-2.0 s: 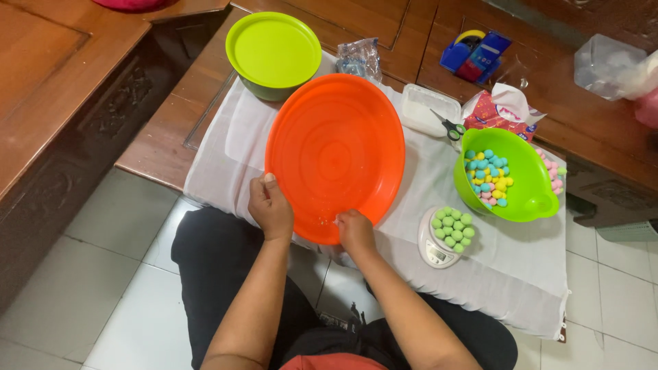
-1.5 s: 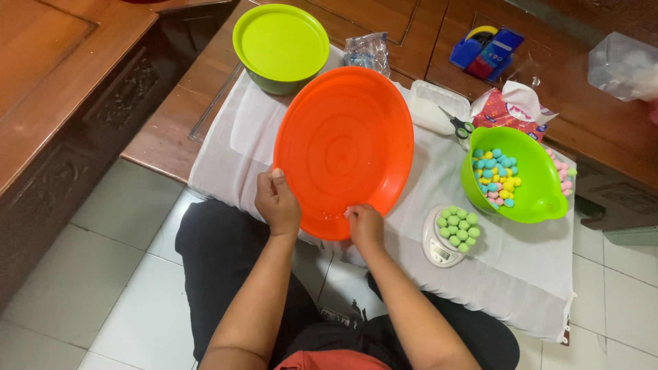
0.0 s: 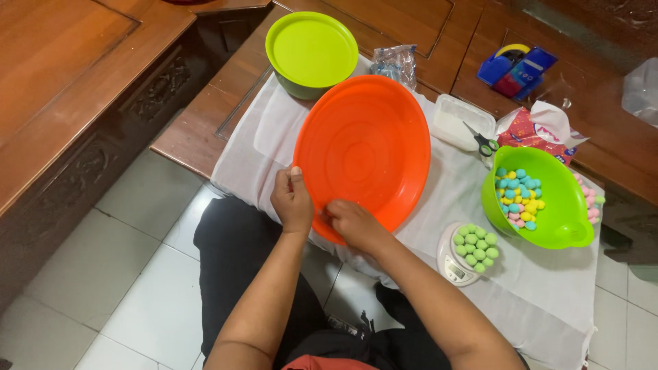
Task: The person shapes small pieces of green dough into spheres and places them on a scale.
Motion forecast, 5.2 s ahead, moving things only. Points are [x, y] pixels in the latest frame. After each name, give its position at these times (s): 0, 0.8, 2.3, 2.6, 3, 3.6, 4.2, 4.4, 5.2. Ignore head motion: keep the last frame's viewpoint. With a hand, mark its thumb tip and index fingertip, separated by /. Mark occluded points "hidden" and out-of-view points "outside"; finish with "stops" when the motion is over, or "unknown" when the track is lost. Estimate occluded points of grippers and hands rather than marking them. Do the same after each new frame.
small piece of green dough: hidden [355, 223] [372, 220] [362, 221] [369, 211] [368, 221] [370, 220] [371, 219] hidden
left hand: [295, 166]/[300, 185] [297, 170]/[302, 190] [301, 173]/[306, 192] [300, 171]/[305, 191] [308, 171]/[312, 192] stops
right hand: [338, 219]/[330, 211] [350, 230]/[355, 215] [378, 212]/[378, 212] [361, 224]/[363, 221] [369, 211]/[368, 209] [368, 221]/[369, 219] [351, 227]/[347, 224] [370, 219]/[370, 217] [354, 226]/[353, 225]

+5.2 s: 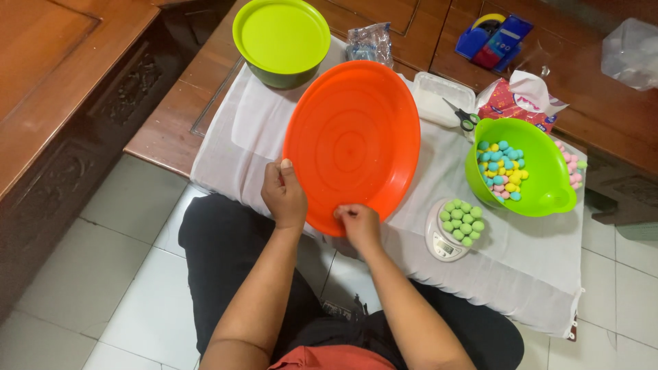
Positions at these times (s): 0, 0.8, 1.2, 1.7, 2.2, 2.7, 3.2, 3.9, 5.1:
orange plastic basin: [352, 148] [353, 146] [349, 150] [350, 153] [353, 180] [348, 170] stops
small piece of green dough: hidden hidden [354, 215] [341, 215] [368, 212] [371, 197] hidden hidden hidden
left hand: [283, 159]/[289, 179] [283, 160]/[290, 177] [281, 159]/[286, 176] [281, 159]/[286, 173] [282, 163]/[284, 174] [317, 152]/[318, 147] [335, 165]/[361, 173] [318, 159]/[329, 183] [343, 169]/[351, 180]
right hand: [340, 213]/[339, 211] [332, 218]/[331, 215] [352, 213]/[353, 209] [337, 213]/[339, 208] [372, 208]/[370, 207] [377, 193]/[376, 191] [346, 197]/[337, 192] [363, 191]/[363, 187] [368, 213]/[364, 207]

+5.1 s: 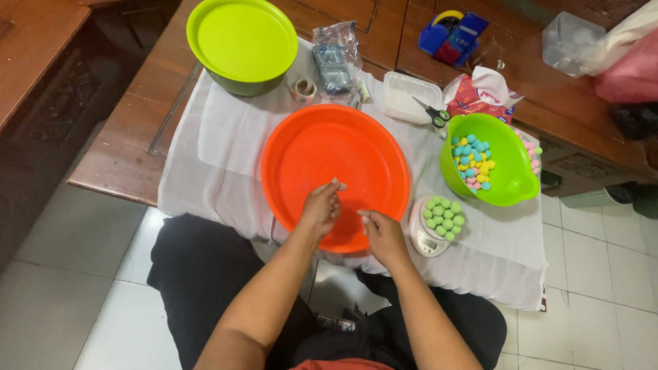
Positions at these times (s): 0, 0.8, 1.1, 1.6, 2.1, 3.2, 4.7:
left hand: [335, 178]/[343, 188] [321, 175]/[322, 192] [342, 185]/[347, 193] [326, 185]/[328, 180] [340, 185]/[339, 204] [351, 187]/[356, 204] [358, 194]/[360, 206]
right hand: [365, 220]/[360, 214] [359, 214]/[364, 226] [354, 227]/[356, 229] [352, 231]/[346, 226] [351, 225]/[364, 232] [387, 203]/[383, 199] [361, 206]/[361, 199]

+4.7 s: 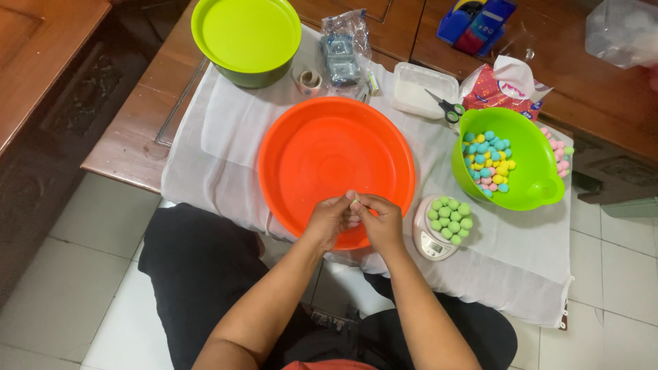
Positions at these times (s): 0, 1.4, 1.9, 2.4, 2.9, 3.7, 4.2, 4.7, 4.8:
orange plastic basin: [336, 173] [336, 173] [336, 173] [336, 173] [336, 173] [336, 173] [335, 175] [326, 138] [331, 136]
small piece of green dough: hidden hidden hidden [351, 197] [357, 198] [380, 203] [404, 191] hidden hidden
left hand: [351, 192]/[355, 205] [354, 197]/[354, 206] [350, 189]/[354, 200] [347, 182]/[353, 198] [350, 187]/[358, 202] [317, 186]/[312, 163] [267, 165]/[263, 175] [225, 149]/[226, 164] [232, 150]/[230, 165]
right hand: [353, 205]/[354, 198] [353, 205]/[353, 198] [350, 199]/[352, 192] [349, 203]/[353, 190] [351, 204]/[357, 186] [377, 209]/[378, 195] [401, 191]/[406, 185] [461, 154]/[473, 148] [461, 154]/[470, 148]

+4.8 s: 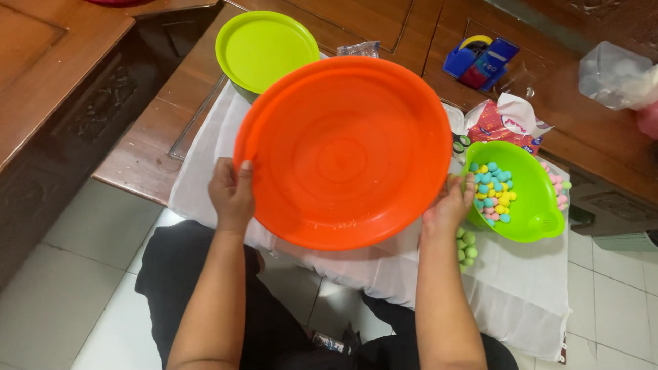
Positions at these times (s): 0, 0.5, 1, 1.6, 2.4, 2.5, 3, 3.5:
orange plastic basin: [342, 153] [354, 151] [324, 187] [303, 188] [353, 192] stops
small piece of green dough: hidden hidden [396, 150] [380, 183] [486, 211] [486, 220] hidden hidden
left hand: [247, 161]/[243, 175] [257, 162]/[255, 175] [263, 170]/[259, 179] [271, 178]/[259, 164] [313, 222]/[304, 213] [312, 216]/[306, 210] [302, 196]/[303, 193] [306, 194]/[302, 196]
right hand: [463, 178]/[471, 173] [463, 175]/[470, 173] [397, 155]/[409, 142] [386, 182]/[386, 175] [484, 213]/[489, 207] [483, 222]/[486, 218] [340, 231]/[328, 228] [360, 256]/[360, 257]

